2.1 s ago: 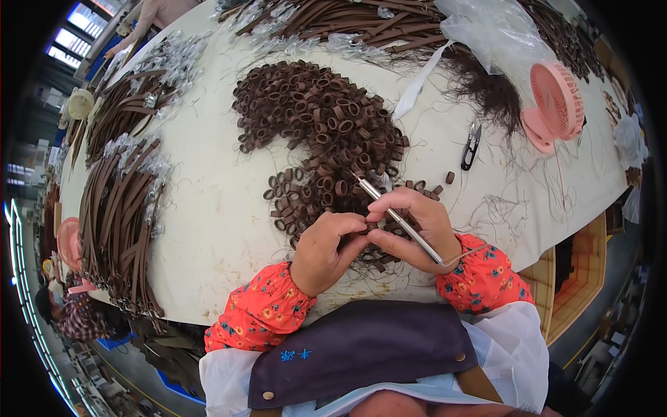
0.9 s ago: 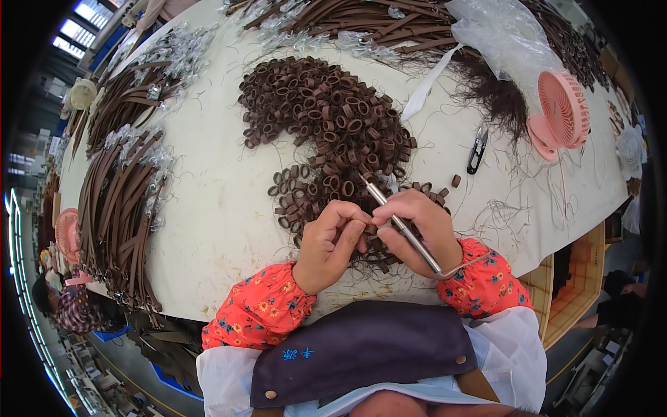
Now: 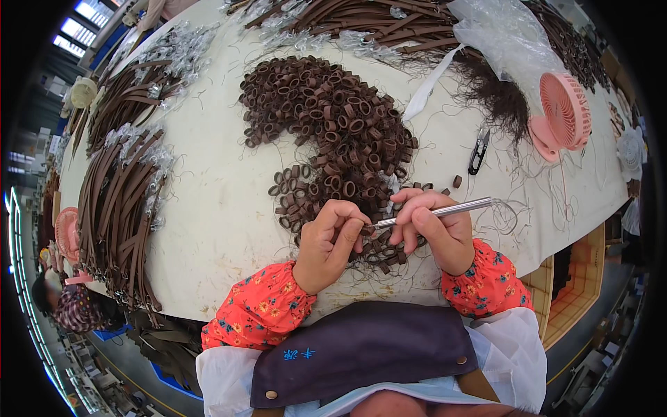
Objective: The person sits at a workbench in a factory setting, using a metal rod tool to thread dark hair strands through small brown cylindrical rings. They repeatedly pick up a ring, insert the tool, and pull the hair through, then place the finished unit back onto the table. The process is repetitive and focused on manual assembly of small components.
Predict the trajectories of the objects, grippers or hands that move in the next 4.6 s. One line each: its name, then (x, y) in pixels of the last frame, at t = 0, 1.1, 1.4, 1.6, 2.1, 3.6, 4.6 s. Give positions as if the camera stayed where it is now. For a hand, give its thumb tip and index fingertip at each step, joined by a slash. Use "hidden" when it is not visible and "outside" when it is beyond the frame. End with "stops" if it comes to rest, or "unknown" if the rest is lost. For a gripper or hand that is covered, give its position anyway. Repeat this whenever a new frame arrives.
silver metal rod tool: (431, 213) (409, 225) (402, 232) (404, 231) (403, 227) (429, 215) (398, 229)
small brown ring: (368, 229) (386, 218) (378, 225) (379, 227) (372, 229) (366, 229) (372, 227)
left hand: (354, 223)/(357, 219) (358, 222)/(356, 197) (366, 227)/(367, 220) (365, 220)/(368, 216) (358, 221)/(360, 215) (354, 219)/(354, 216) (359, 220)/(360, 214)
right hand: (420, 213)/(402, 220) (394, 220)/(394, 205) (389, 225)/(385, 213) (389, 229)/(386, 214) (388, 228)/(384, 209) (415, 217)/(397, 222) (383, 233)/(379, 213)

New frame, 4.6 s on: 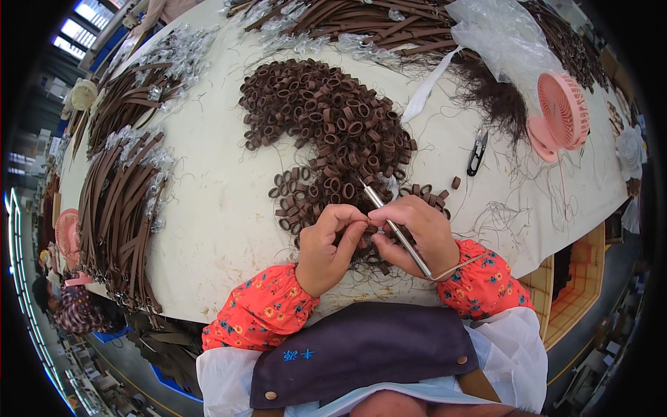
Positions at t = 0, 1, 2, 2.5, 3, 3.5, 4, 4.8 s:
silver metal rod tool: (397, 230) (407, 215) (432, 214) (429, 226) (443, 213) (430, 217) (412, 226) (405, 233)
small brown ring: (371, 228) (372, 220) (361, 213) (363, 214) hidden hidden hidden hidden
small brown ring: hidden hidden hidden hidden hidden (369, 226) (383, 228) (377, 231)
left hand: (359, 222)/(359, 215) (368, 230)/(366, 222) (357, 219)/(358, 216) (357, 219)/(357, 215) (343, 231)/(344, 226) (361, 235)/(362, 230) (358, 230)/(360, 221) (360, 228)/(364, 223)
right hand: (382, 234)/(378, 214) (382, 227)/(383, 196) (418, 214)/(400, 215) (408, 224)/(397, 224) (429, 210)/(411, 208) (407, 222)/(403, 208) (389, 233)/(392, 213) (386, 232)/(388, 222)

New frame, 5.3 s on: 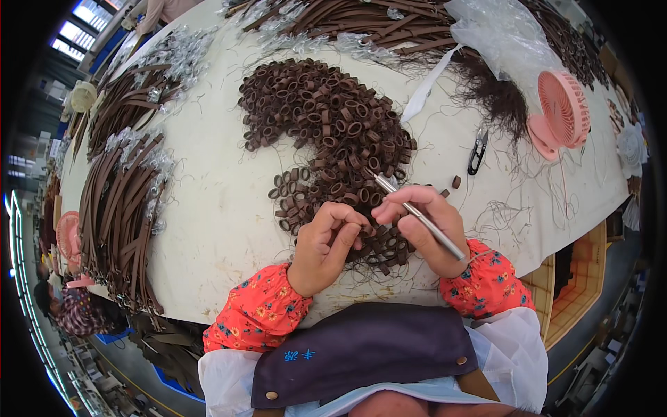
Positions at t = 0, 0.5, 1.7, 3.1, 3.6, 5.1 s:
silver metal rod tool: (418, 216) hidden (405, 235) (429, 218) (428, 222) (401, 230)
left hand: (352, 226)/(354, 220) (352, 228)/(355, 221) (361, 229)/(366, 212) (354, 226)/(354, 222) (353, 225)/(353, 222) (356, 225)/(358, 217)

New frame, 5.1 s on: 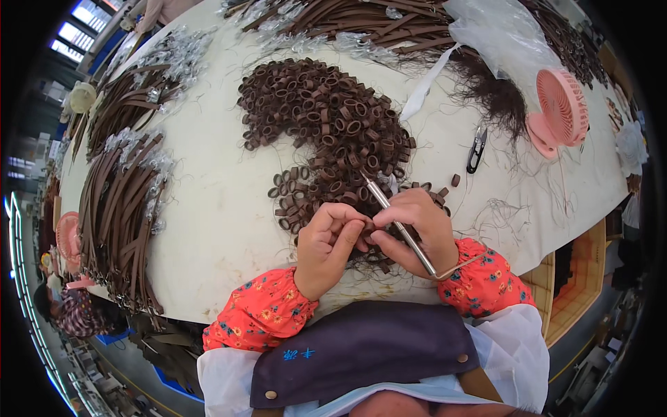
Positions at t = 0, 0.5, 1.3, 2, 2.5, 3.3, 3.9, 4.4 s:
silver metal rod tool: (400, 228) (409, 222) (407, 220) (428, 213) (398, 227) (404, 225) (407, 215) (437, 203)
small brown ring: (370, 234) (384, 222) (368, 230) (366, 232) (372, 232) (371, 226) (372, 222) (358, 213)
left hand: (355, 223)/(357, 216) (342, 216)/(341, 194) (353, 221)/(356, 217) (352, 223)/(354, 221) (358, 228)/(360, 223) (367, 231)/(367, 230) (367, 232)/(362, 223) (353, 217)/(350, 218)
right hand: (379, 235)/(381, 218) (391, 227)/(394, 211) (391, 226)/(388, 209) (417, 213)/(400, 222) (380, 236)/(379, 215) (382, 232)/(388, 212) (383, 229)/(386, 201) (429, 202)/(410, 201)

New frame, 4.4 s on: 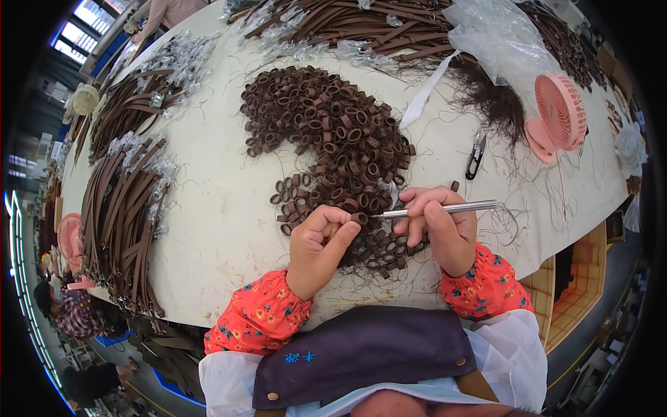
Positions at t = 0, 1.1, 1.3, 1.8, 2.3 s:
small brown ring: (360, 219) (362, 217) (365, 200) hidden hidden
left hand: (355, 223)/(351, 224) (351, 221)/(354, 219) (337, 214)/(341, 200) (361, 231)/(369, 223) (380, 229)/(373, 221)
right hand: (429, 208)/(410, 208) (432, 210)/(413, 211) (438, 202)/(417, 201) (438, 204)/(419, 204) (429, 197)/(420, 189)

